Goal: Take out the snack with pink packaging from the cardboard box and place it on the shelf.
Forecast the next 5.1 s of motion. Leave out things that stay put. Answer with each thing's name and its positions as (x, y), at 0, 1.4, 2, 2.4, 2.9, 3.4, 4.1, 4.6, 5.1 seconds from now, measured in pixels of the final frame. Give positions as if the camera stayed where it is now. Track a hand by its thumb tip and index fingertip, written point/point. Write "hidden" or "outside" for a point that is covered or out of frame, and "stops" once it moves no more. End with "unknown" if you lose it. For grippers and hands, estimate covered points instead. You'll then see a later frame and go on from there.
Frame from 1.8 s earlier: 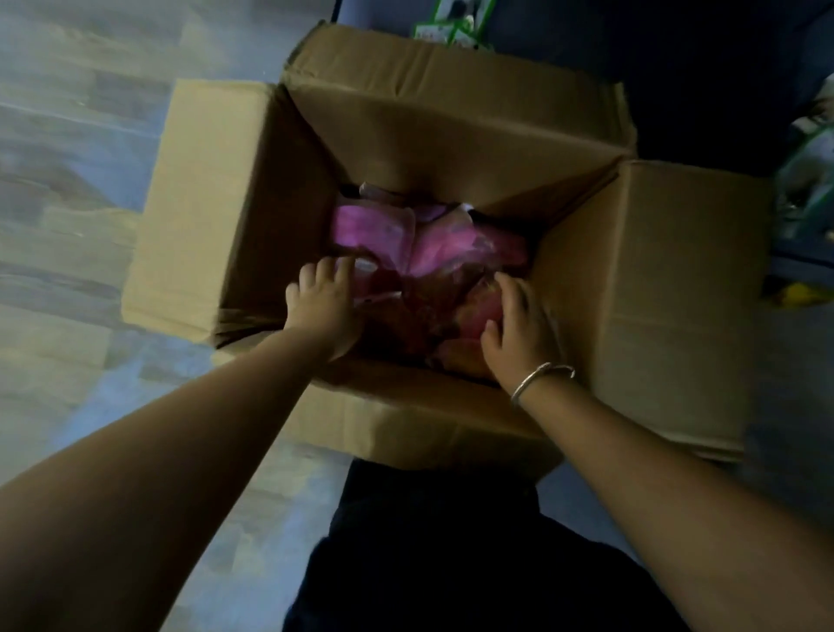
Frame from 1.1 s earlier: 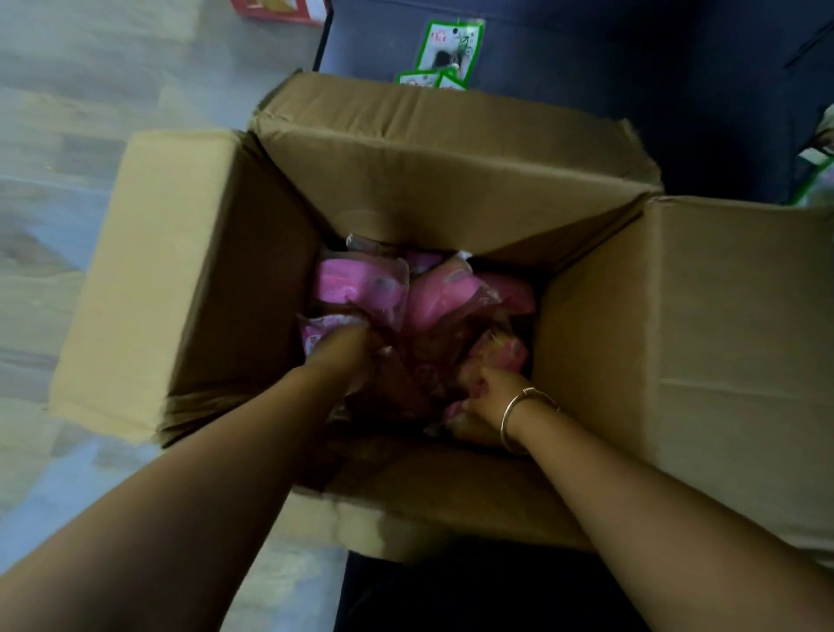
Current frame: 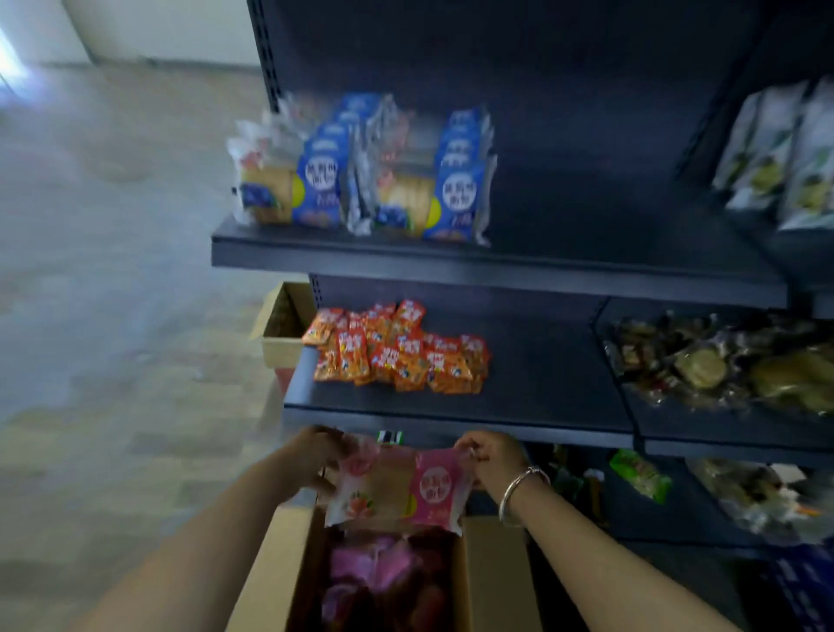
pink strawberry bread packet: (399, 487) (604, 201) (589, 181) (563, 171) (563, 153) (544, 147) (538, 146) (542, 144) (544, 142)
left hand: (343, 462)/(354, 461) (511, 154)/(528, 170) (520, 143)/(524, 158) (496, 127)/(493, 137) (513, 105)/(504, 112) (489, 104)/(485, 108) (478, 100)/(480, 106) (483, 101)/(487, 105) (492, 111)/(497, 97)
right hand: (467, 461)/(453, 455) (702, 175)/(692, 163) (642, 178)/(634, 169) (581, 220)/(570, 203) (584, 207)/(591, 190) (572, 182)/(571, 186) (579, 173)/(572, 182) (575, 173)/(571, 184) (574, 177)/(580, 170)

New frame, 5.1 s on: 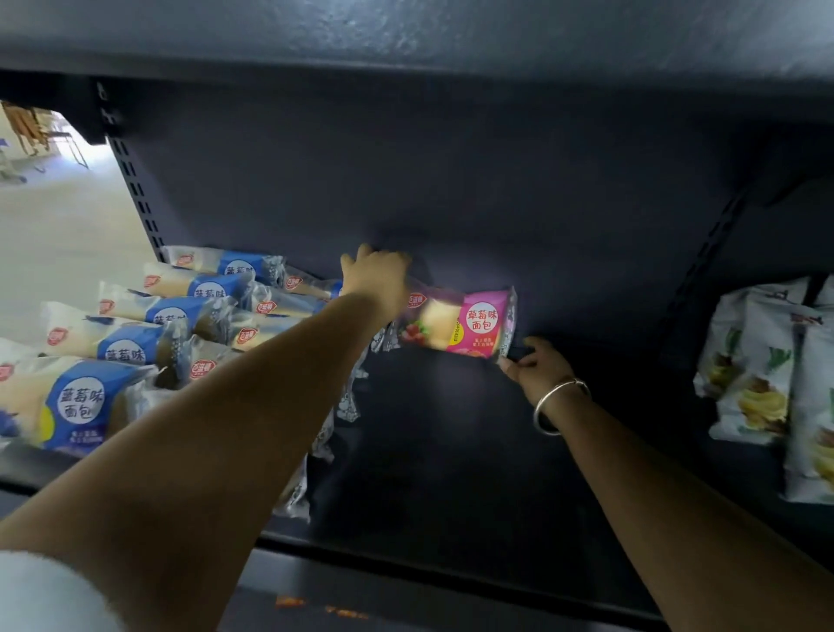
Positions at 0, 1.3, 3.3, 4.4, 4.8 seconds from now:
pink strawberry bread packet: (455, 322) (465, 308) stops
left hand: (388, 282)/(405, 258) outside outside outside outside
right hand: (501, 361)/(516, 345) outside outside outside outside

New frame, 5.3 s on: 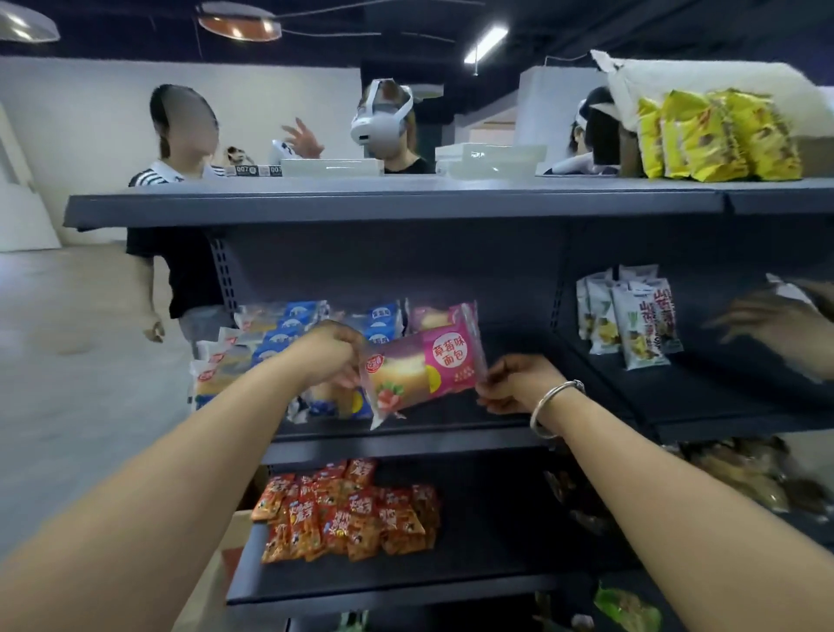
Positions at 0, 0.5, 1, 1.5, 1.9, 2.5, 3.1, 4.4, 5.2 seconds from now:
pink strawberry bread packet: (422, 366) (467, 328) (458, 324) (451, 325) (447, 332) (440, 338) stops
left hand: (346, 357)/(370, 350) (421, 310)/(423, 309) (410, 307)/(421, 306) (401, 297)/(406, 298) (404, 298)/(404, 301) (418, 313)/(395, 303) (409, 318)/(406, 283) (320, 626)/(316, 549) outside
right hand: (478, 396)/(488, 384) (516, 356)/(518, 350) (504, 341)/(497, 337) (495, 342)/(489, 350) (490, 348)/(485, 354) (480, 352)/(478, 357) (479, 358)/(491, 334) outside/(430, 597) outside

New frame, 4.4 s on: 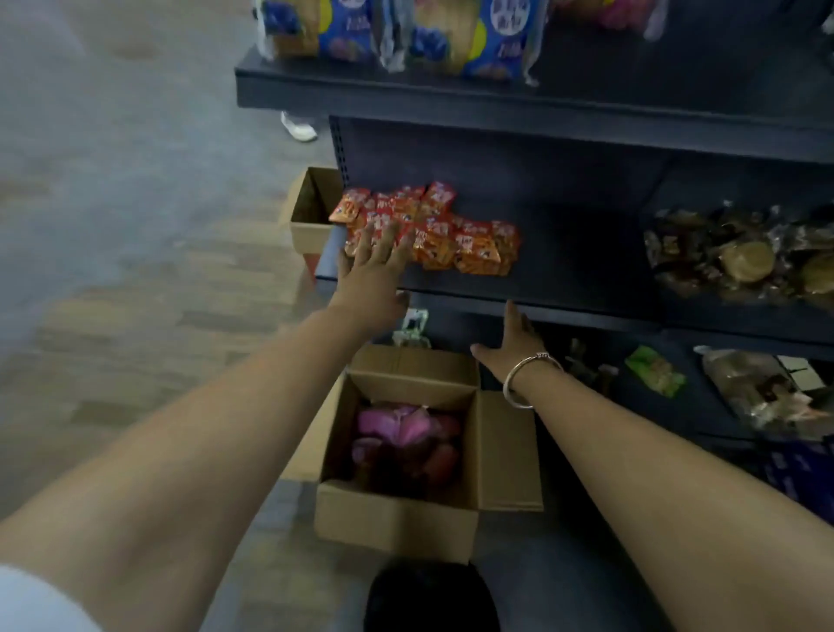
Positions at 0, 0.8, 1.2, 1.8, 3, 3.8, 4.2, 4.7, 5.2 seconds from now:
pink strawberry bread packet: hidden hidden hidden hidden (406, 412) outside outside outside outside
left hand: (408, 288)/(407, 223) (361, 446)/(357, 416) (381, 447)/(377, 438) (386, 447)/(392, 446) (366, 428)/(368, 428) outside outside outside outside
right hand: (470, 344)/(511, 297) (413, 459)/(429, 435) (394, 471)/(396, 468) (400, 449)/(405, 441) (431, 398)/(437, 402) (674, 3)/(653, 25) outside outside (678, 19)/(663, 53)

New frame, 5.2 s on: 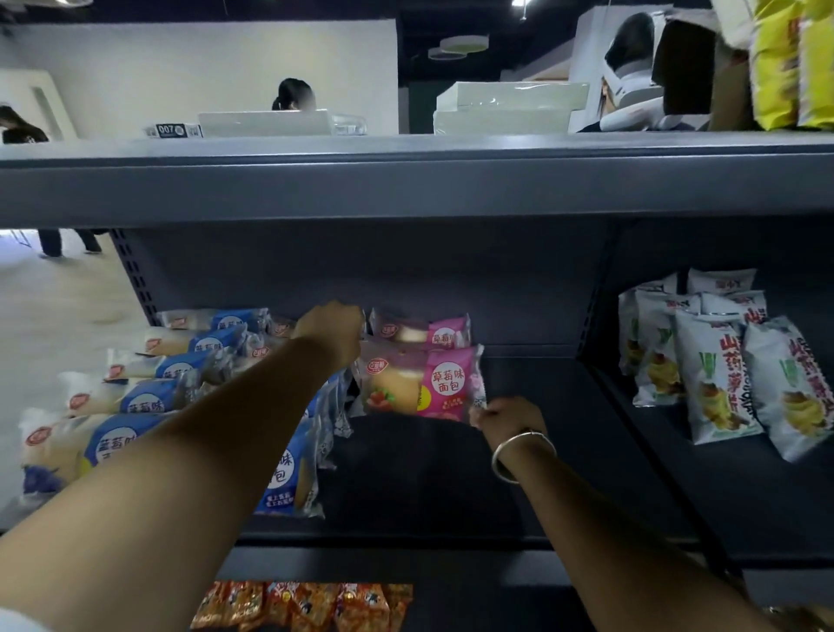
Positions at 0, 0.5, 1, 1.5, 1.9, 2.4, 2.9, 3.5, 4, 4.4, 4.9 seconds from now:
pink strawberry bread packet: (418, 383) (414, 392) (418, 398) (419, 402) (428, 397) stops
left hand: (344, 331)/(344, 329) (344, 344)/(344, 342) (369, 352)/(349, 342) (361, 357)/(351, 345) (339, 374)/(345, 305) outside/(220, 541) outside outside outside outside outside
right hand: (475, 404)/(476, 423) (479, 417)/(474, 429) (477, 422)/(478, 432) (479, 419)/(496, 423) (465, 434)/(501, 385) outside/(370, 584) outside outside outside outside outside

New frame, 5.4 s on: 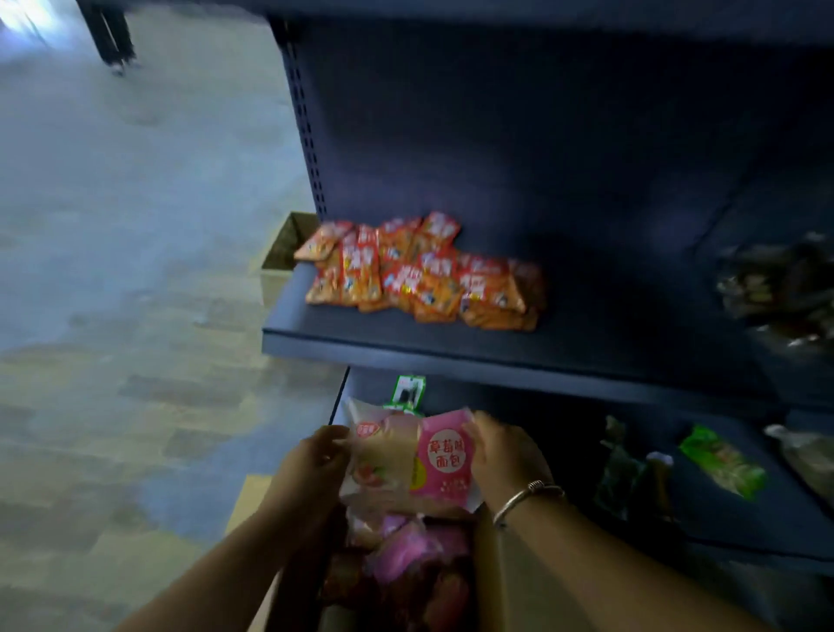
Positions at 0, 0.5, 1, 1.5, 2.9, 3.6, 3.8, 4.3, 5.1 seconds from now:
pink strawberry bread packet: (410, 459) hidden hidden hidden outside outside outside outside outside
left hand: (353, 447)/(354, 442) outside outside outside outside outside outside outside outside
right hand: (471, 419)/(460, 404) outside unknown

